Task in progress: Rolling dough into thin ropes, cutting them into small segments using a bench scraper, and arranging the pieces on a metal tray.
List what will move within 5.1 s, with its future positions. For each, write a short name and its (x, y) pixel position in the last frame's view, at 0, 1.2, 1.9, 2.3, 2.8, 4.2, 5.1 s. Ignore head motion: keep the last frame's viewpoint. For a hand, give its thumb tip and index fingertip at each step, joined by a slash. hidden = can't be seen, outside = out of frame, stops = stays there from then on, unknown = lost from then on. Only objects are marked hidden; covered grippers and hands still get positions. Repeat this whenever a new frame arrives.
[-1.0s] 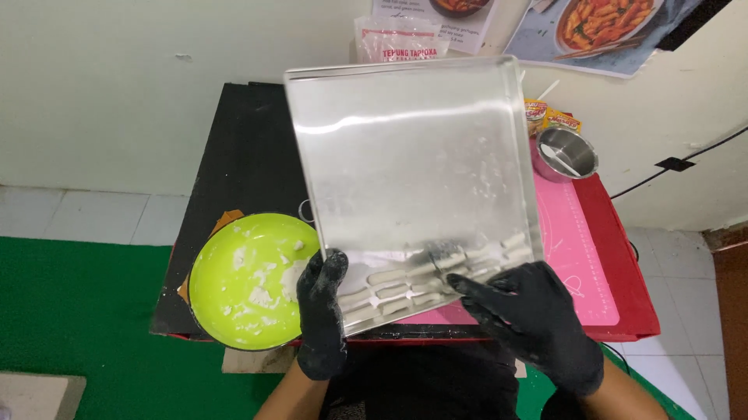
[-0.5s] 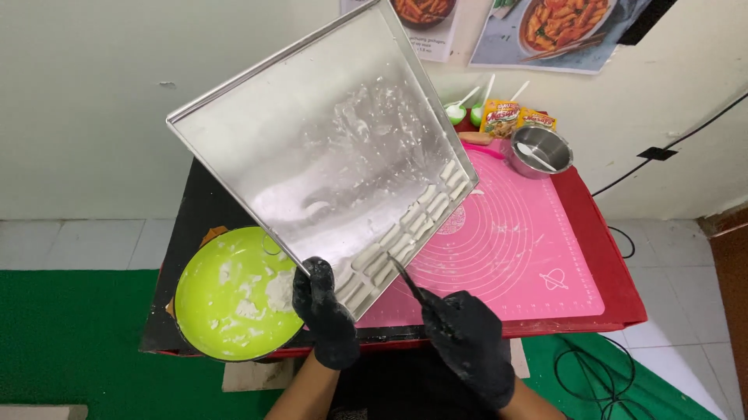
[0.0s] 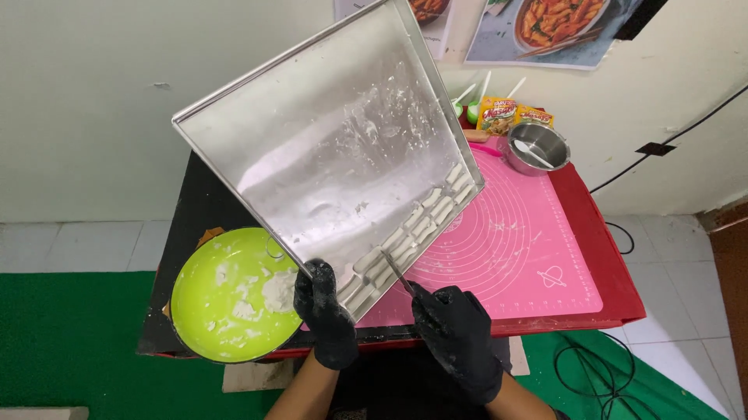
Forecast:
square metal tray with dough pieces: (337, 161) (335, 154) (335, 156) (332, 157) (331, 159) (367, 182) (364, 187)
knife with green handle: (409, 287) (406, 287) (405, 283) (406, 282) (409, 282) (422, 227) (419, 221)
right hand: (425, 303)/(415, 289) (424, 304)/(417, 299) (426, 308)/(411, 284) (427, 300)/(412, 279) (428, 302)/(415, 283) (422, 240)/(427, 238) (407, 245)/(420, 247)

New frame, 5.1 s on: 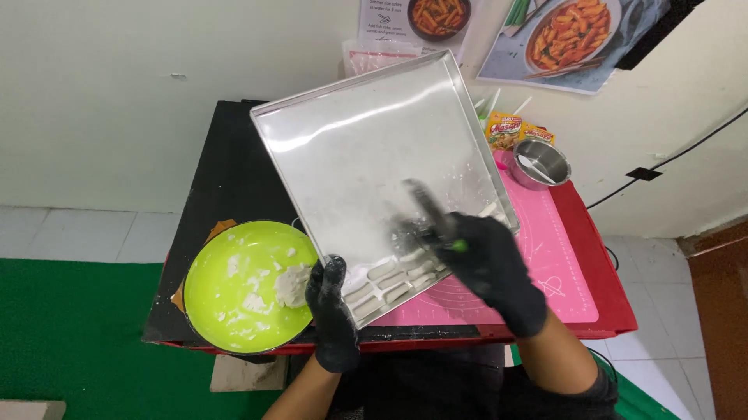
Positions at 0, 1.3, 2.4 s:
square metal tray with dough pieces: (381, 187) (273, 140) (470, 165)
knife with green handle: (438, 219) (482, 206) hidden
left hand: (337, 265)/(339, 255) (269, 276)/(266, 291) (365, 233)/(366, 216)
right hand: (426, 242)/(438, 245) (471, 225)/(478, 223) (546, 258)/(543, 251)

